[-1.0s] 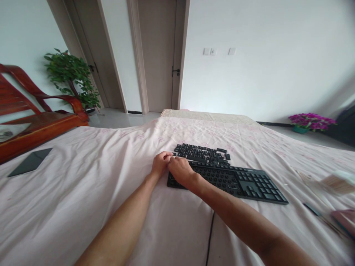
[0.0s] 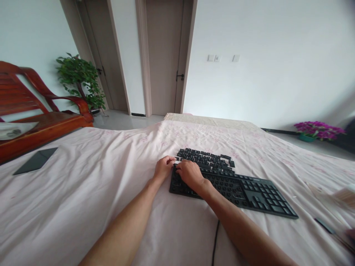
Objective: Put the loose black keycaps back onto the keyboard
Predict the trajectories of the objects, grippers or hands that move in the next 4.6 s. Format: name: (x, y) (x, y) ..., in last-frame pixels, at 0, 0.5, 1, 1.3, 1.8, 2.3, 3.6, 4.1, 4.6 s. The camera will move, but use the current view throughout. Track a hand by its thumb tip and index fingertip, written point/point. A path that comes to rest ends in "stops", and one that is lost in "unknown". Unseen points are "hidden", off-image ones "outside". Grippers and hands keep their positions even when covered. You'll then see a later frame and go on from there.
right hand: (178, 170)/(179, 171) (178, 167)/(177, 170) (177, 170)/(177, 169) (176, 170)/(176, 169) (177, 169)/(175, 169) (177, 169)/(176, 169) (188, 161)/(183, 160) (190, 146)/(188, 147) (188, 146)/(188, 147)

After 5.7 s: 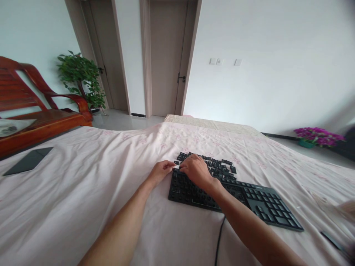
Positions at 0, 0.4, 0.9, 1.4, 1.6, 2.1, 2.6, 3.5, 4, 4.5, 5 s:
small black keycap: hidden hidden hidden hidden hidden hidden hidden (190, 153) (190, 152) (186, 161) (184, 174)
right hand: (182, 168)/(181, 167) (179, 176)/(180, 176) (181, 175)/(181, 177) (180, 176)/(181, 179) (180, 176)/(180, 179) (181, 182)/(177, 177) (196, 153)/(193, 153) (192, 152)/(192, 151) (191, 152)/(191, 151) (187, 160)/(185, 159) (184, 177)/(184, 179)

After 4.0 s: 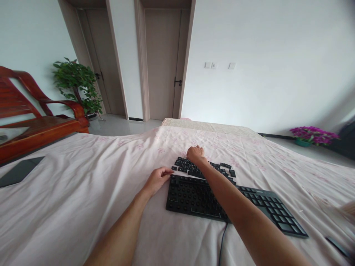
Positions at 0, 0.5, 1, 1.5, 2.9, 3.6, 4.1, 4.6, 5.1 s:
small black keycap: (187, 157) (183, 167) (181, 181) stops
small black keycap: hidden hidden hidden hidden hidden (185, 162) (186, 181) stops
right hand: (189, 157)/(189, 155) (184, 165)/(183, 164) (181, 184)/(182, 186) (183, 185)/(182, 187) unknown

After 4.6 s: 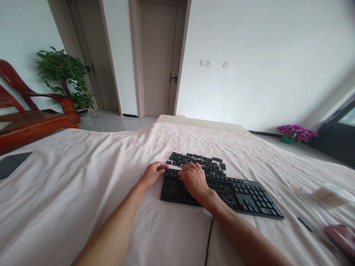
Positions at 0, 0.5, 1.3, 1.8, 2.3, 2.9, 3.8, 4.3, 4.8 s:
small black keycap: hidden hidden hidden (188, 153) (186, 152) (185, 175) stops
right hand: (180, 177)/(182, 180) (184, 180)/(181, 179) (195, 153)/(192, 152) (190, 152)/(189, 153) (187, 153)/(187, 154) (186, 180)/(186, 179) (191, 183)/(183, 174) (194, 173)/(185, 168) (195, 153)/(193, 154)

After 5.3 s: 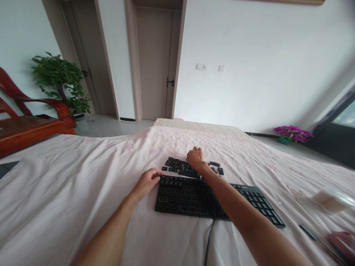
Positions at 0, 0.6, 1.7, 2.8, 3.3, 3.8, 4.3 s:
small black keycap: (188, 160) (186, 179) (185, 184) stops
small black keycap: hidden (193, 161) (193, 161) (193, 161) (193, 161) (191, 159) (191, 182)
right hand: (189, 158)/(189, 160) (186, 180)/(186, 179) (187, 187)/(187, 188) (193, 182)/(188, 182) (193, 159)/(193, 160) (190, 159)/(191, 159) (190, 181)/(189, 180)

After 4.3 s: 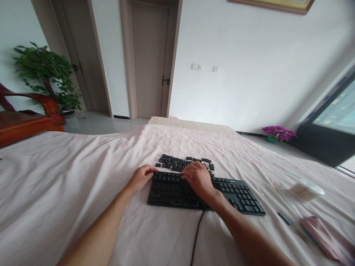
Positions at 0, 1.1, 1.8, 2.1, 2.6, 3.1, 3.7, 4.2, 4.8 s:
small black keycap: (189, 158) (189, 158) (189, 158) (189, 158) (188, 157) (184, 159) (187, 180) stops
right hand: (182, 175)/(181, 175) (182, 182)/(183, 184) (189, 184)/(180, 178) (194, 159)/(191, 159) (189, 157)/(188, 158) (185, 160)/(184, 159) (188, 181)/(186, 179) (187, 182)/(186, 181) (191, 186)/(186, 184)

